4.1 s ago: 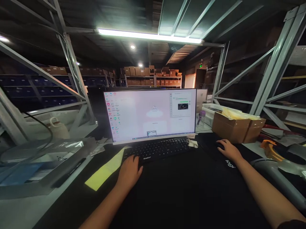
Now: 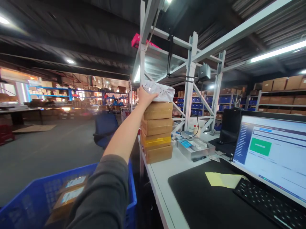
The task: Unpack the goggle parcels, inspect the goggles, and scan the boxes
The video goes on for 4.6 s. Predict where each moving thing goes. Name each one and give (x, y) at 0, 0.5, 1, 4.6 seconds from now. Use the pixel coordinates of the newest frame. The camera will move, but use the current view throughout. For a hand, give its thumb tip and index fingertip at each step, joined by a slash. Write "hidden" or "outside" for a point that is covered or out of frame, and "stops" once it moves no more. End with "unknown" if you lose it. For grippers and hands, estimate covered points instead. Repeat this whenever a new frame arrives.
white plastic mailer parcel: (159, 91) (206, 131) outside hidden

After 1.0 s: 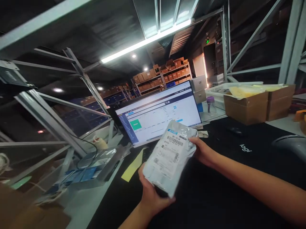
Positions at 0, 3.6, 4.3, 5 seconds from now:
white plastic mailer parcel: (170, 157) hidden (91, 143) (86, 147)
black utility knife: hidden (213, 130) (218, 136) (217, 137)
right hand: (187, 139)/(180, 133) (213, 130)/(213, 129) (217, 135)/(217, 134) (217, 135)/(216, 136)

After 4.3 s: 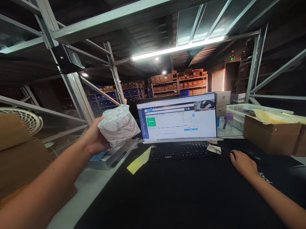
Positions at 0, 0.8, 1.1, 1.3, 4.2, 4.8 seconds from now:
white plastic mailer parcel: (120, 127) (116, 130) (120, 132) (120, 133) (142, 201) (142, 203)
black utility knife: (233, 155) (232, 155) (231, 155) (231, 156) hidden (159, 217)
left hand: (114, 118)/(122, 119) (112, 121)/(118, 122) (115, 126)/(119, 126) (116, 127)/(120, 126) outside/(132, 190) outside/(133, 196)

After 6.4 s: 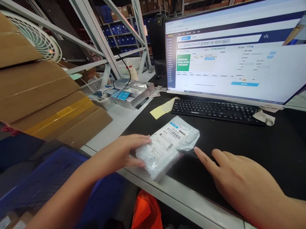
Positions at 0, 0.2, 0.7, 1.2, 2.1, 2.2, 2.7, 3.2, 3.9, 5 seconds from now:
white plastic mailer parcel: (167, 146) (167, 145) (172, 146) (173, 147) (170, 147) (169, 147) (175, 144) (178, 145) (178, 148) (175, 150)
black utility knife: (196, 153) (197, 151) (196, 148) (203, 144) (202, 142) (200, 143) (201, 145) (205, 140) (231, 122) (197, 117)
left hand: (146, 162)/(153, 141) (149, 163)/(152, 145) (174, 146)/(166, 137) (173, 146)/(168, 139) (172, 133)/(168, 135) (171, 132)/(168, 137) (177, 140)/(175, 146) (177, 142)/(175, 150) (176, 138)/(174, 142) (179, 134)/(177, 137)
right hand: (224, 170)/(197, 152) (222, 164)/(198, 148) (216, 157)/(196, 144) (224, 153)/(203, 140) (230, 151)/(206, 139) (224, 151)/(203, 140) (224, 153)/(203, 141) (226, 147)/(205, 135) (243, 131)/(230, 119) (183, 135)/(194, 119)

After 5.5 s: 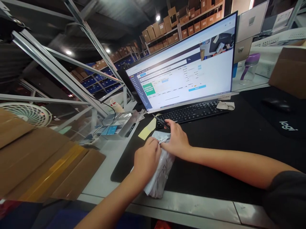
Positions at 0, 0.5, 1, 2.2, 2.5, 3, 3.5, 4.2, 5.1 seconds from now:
white plastic mailer parcel: (159, 162) (154, 160) (154, 164) (152, 166) (151, 166) (150, 167) (150, 168) (154, 164) (148, 164)
black utility knife: (162, 122) (175, 134) (181, 126) (178, 151) (174, 151) (178, 143) (188, 126) (171, 139) (162, 149)
left hand: (157, 145)/(158, 150) (155, 141)/(155, 147) (161, 152)/(167, 151) (164, 139)/(162, 150) (163, 140)/(159, 148) (160, 139)/(158, 147) (162, 140)/(158, 150) (159, 155)/(161, 156) (151, 142)/(149, 154)
right hand: (164, 141)/(165, 121) (177, 147)/(174, 135) (178, 144)/(174, 131) (179, 156)/(179, 151) (172, 156)/(178, 150) (177, 146)/(180, 142) (188, 127)/(192, 127) (162, 149)/(163, 145) (156, 154)/(158, 155)

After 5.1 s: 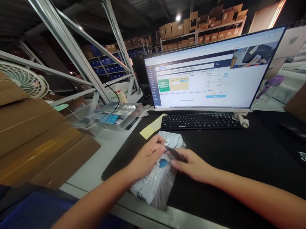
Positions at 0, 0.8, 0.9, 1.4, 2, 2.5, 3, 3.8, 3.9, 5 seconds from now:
white plastic mailer parcel: (159, 169) (155, 167) (156, 167) (158, 165) (171, 164) (163, 164) (162, 162) (160, 163) (159, 163) (162, 164)
black utility knife: (176, 155) (188, 151) (182, 151) (187, 144) (191, 133) (205, 117) (206, 138) (185, 144) (185, 145) (183, 148)
left hand: (168, 144)/(160, 157) (161, 136)/(158, 151) (164, 137)/(161, 151) (168, 169)/(165, 159) (168, 156)/(164, 160) (172, 149)/(168, 156) (170, 158)/(164, 155) (165, 150)/(163, 160) stops
right hand: (171, 159)/(169, 159) (172, 163)/(167, 149) (171, 164)/(168, 154) (177, 156)/(181, 157) (184, 146)/(188, 147) (202, 126)/(200, 123) (213, 144)/(202, 136) (195, 142)/(188, 142) (196, 142)/(190, 142) (192, 146)/(187, 144)

